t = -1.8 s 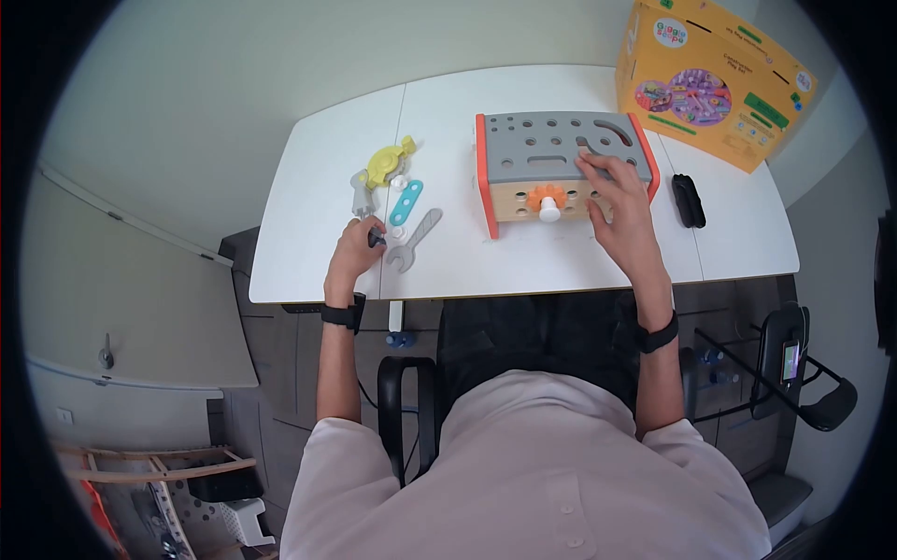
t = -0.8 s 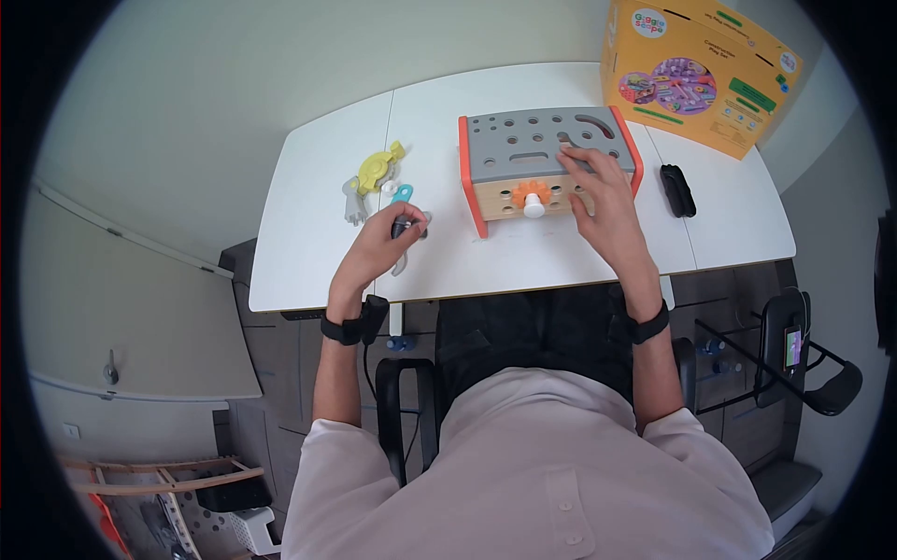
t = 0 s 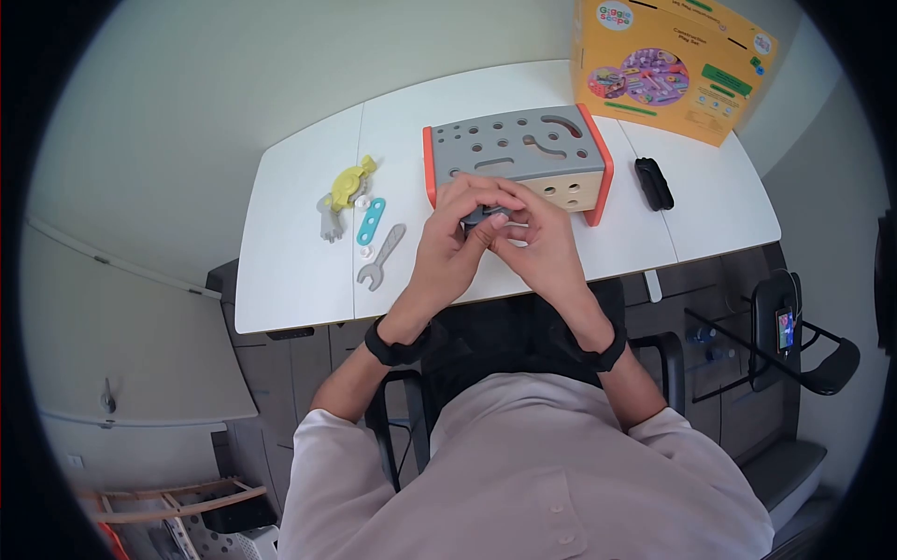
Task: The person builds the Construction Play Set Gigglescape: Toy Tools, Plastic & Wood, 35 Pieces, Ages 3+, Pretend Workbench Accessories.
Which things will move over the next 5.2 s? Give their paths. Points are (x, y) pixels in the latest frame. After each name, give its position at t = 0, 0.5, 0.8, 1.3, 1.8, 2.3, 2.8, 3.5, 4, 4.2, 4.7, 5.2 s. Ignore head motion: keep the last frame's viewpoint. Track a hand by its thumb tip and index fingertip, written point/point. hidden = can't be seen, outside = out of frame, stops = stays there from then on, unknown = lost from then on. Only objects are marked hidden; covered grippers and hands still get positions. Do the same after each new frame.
wooden toy workbench with gray top and red ends: (516, 160) (516, 160) (516, 160) (513, 161) (505, 177) (504, 181) stops
dark gray toy screw: (495, 214) (598, 179) (613, 206) (611, 208) (610, 188) (603, 136) (541, 118) hidden hidden hidden (522, 138) (523, 139)
dark gray toy nut: (474, 218) (393, 197) hidden hidden hidden hidden hidden hidden hidden hidden hidden hidden
left hand: (503, 217)/(512, 203) (395, 194)/(404, 175) (438, 251)/(428, 216) (448, 221)/(434, 229) (415, 186)/(409, 200) (419, 172)/(411, 190) (422, 172)/(413, 191) (406, 180)/(390, 165) (505, 184)/(514, 173) (513, 181)/(518, 173) (526, 167)/(525, 149) (522, 170)/(520, 149)
right hand: (485, 229)/(490, 175) (588, 195)/(579, 156) (600, 209)/(605, 187) (594, 210)/(604, 207) (588, 186)/(604, 192) (594, 138)/(605, 104) (533, 122)/(520, 103) (528, 143)/(516, 124) (543, 164)/(523, 136) (551, 163)/(530, 142) (543, 165)/(523, 137) (545, 163)/(526, 135)

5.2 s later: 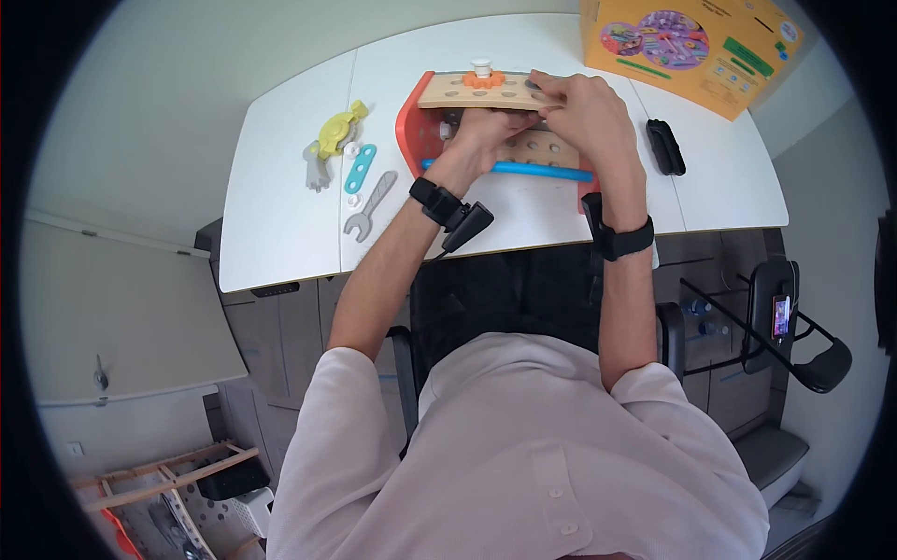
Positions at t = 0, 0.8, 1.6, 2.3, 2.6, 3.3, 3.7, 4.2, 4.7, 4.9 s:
wooden toy workbench with gray top and red ends: (502, 126) (502, 127) (503, 126) (505, 126) (505, 124) (504, 124) (509, 131) (509, 107) (509, 115) (511, 115)
dark gray toy screw: (533, 84) (534, 82) (535, 82) (532, 81) (532, 81) (535, 81) (538, 84) (543, 84) (543, 136) (545, 144)
left hand: (529, 117)/(527, 95) (525, 120)/(527, 99) (513, 123)/(513, 99) (516, 119)/(516, 97) (518, 116)/(517, 96) (516, 123)/(528, 113) (403, 99)/(415, 102) (429, 128)/(430, 118) (436, 169)/(428, 130) (442, 169)/(435, 136)
right hand: (556, 110)/(536, 80) (542, 91)/(537, 79) (544, 90)/(536, 75) (545, 90)/(536, 73) (545, 91)/(535, 75) (600, 83)/(603, 82) (597, 106)/(599, 111) (614, 106)/(613, 81) (592, 152)/(601, 124) (596, 156)/(603, 137)

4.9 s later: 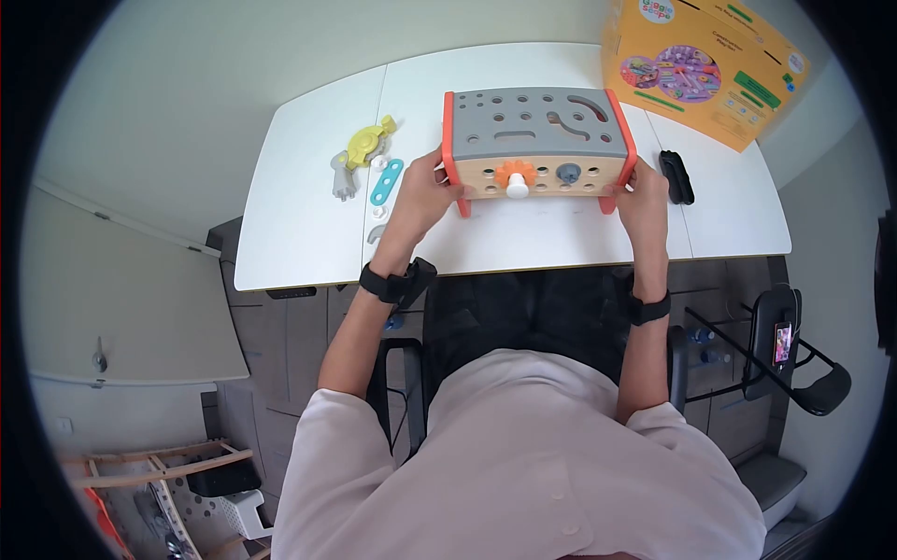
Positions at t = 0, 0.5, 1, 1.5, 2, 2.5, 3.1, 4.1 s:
white toy bolt: (380, 164) hidden hidden hidden (596, 136) (613, 139) stops
left hand: (470, 190)/(465, 158) (385, 163)/(385, 153) (375, 167)/(373, 158) (377, 162)/(382, 160) (601, 151)/(602, 127) (605, 144)/(629, 129) (602, 145)/(620, 136) (607, 145)/(615, 122)
right hand: (612, 186)/(620, 168) (612, 190)/(619, 170) (601, 176)/(636, 145) (581, 179)/(622, 115) (583, 181)/(624, 122) stops

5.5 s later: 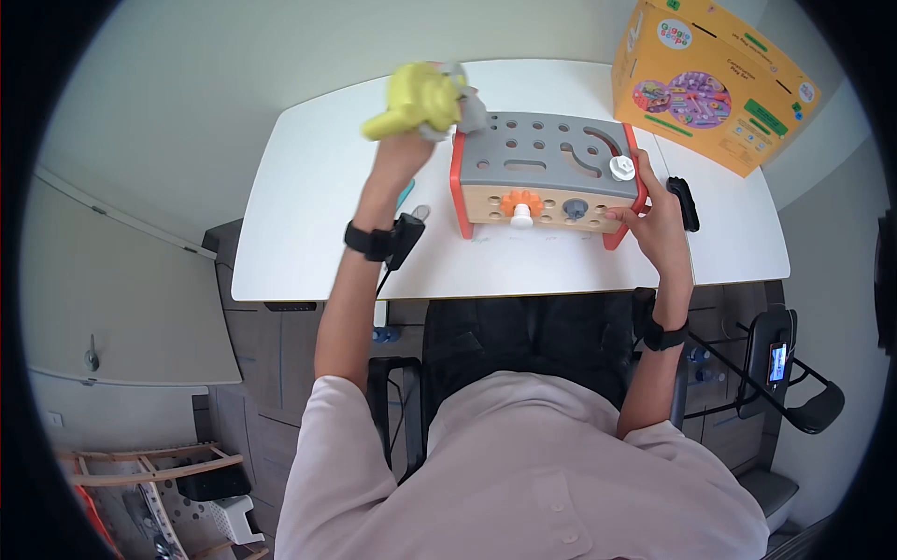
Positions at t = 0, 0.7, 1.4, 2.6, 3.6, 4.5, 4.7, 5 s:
yellow and gray toy drill press: (428, 102) (474, 104) (482, 112) stops
teal three-hole strip: (405, 192) (401, 189) (397, 187) (507, 159) stops
left hand: (453, 108)/(445, 76) (476, 120)/(472, 76) (403, 203)/(385, 194) (482, 184)/(467, 146) (478, 198)/(466, 161) (474, 207)/(465, 163) (470, 212)/(464, 167) (470, 214)/(467, 164)
right hand: (604, 212)/(633, 147) (608, 210)/(635, 143) (608, 213)/(635, 147) (526, 187)/(530, 160) (529, 195)/(534, 156) stops

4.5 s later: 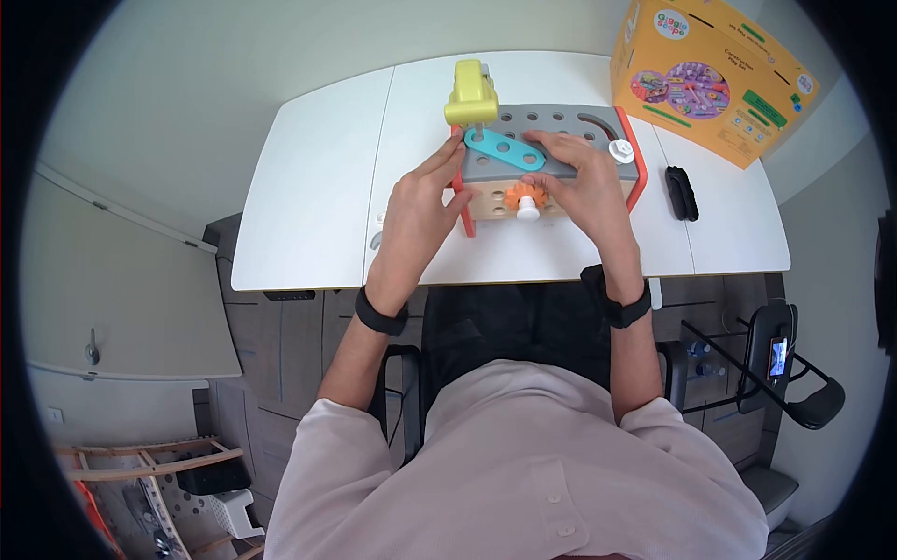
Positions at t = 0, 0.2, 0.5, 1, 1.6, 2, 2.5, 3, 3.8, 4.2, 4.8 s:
teal three-hole strip: (505, 148) (504, 148) (505, 149) (505, 147) (502, 132) stops
gray toy wrench: (376, 241) (376, 241) (376, 241) (376, 241) (376, 241) (408, 227) (430, 237) (440, 243) (458, 248) (485, 255) (512, 265)
left hand: (471, 191)/(463, 148) (468, 196)/(461, 152) (467, 198)/(464, 149) (460, 194)/(467, 142) (391, 217)/(378, 204) (404, 230)/(389, 223) (424, 239)/(407, 242) (430, 249)/(420, 246) (429, 255)/(420, 244) (429, 256)/(421, 244) (496, 259)/(491, 241)
right hand: (527, 179)/(533, 135) (527, 180)/(533, 136) (528, 180)/(532, 138) (530, 180)/(531, 138) (525, 160)/(528, 123) (529, 154)/(527, 129) (456, 284)/(442, 269) (467, 288)/(453, 269) (486, 270)/(463, 254) (518, 275)/(491, 260) (501, 260)/(494, 239)

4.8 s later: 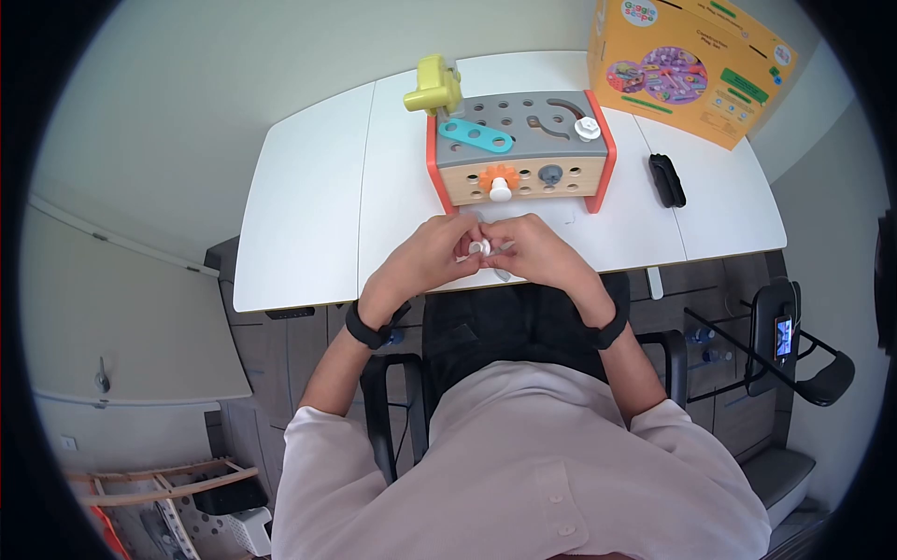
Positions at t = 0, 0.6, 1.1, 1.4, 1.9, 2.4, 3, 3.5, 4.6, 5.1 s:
gray toy wrench: (498, 266) (496, 247) (508, 234) (508, 230) (508, 224) (512, 214) stops
small white toy nut: (481, 248) (531, 232) (548, 224) (551, 223) (537, 227) hidden hidden hidden hidden hidden
left hand: (480, 262)/(474, 245) (484, 276)/(499, 245) (491, 283)/(512, 251) (493, 291)/(512, 259) (488, 275)/(502, 240) (488, 253)/(501, 225) (487, 252)/(499, 229) (488, 257)/(498, 224) (478, 260)/(488, 231) (490, 265)/(512, 229)
right hand: (486, 262)/(478, 242) (527, 244)/(528, 229) (549, 238)/(547, 223) (551, 233)/(551, 217) (551, 254)/(540, 231) (550, 238)/(536, 210) (564, 240)/(547, 214) (564, 247)/(545, 213) (570, 255)/(532, 210) (572, 253)/(542, 207)

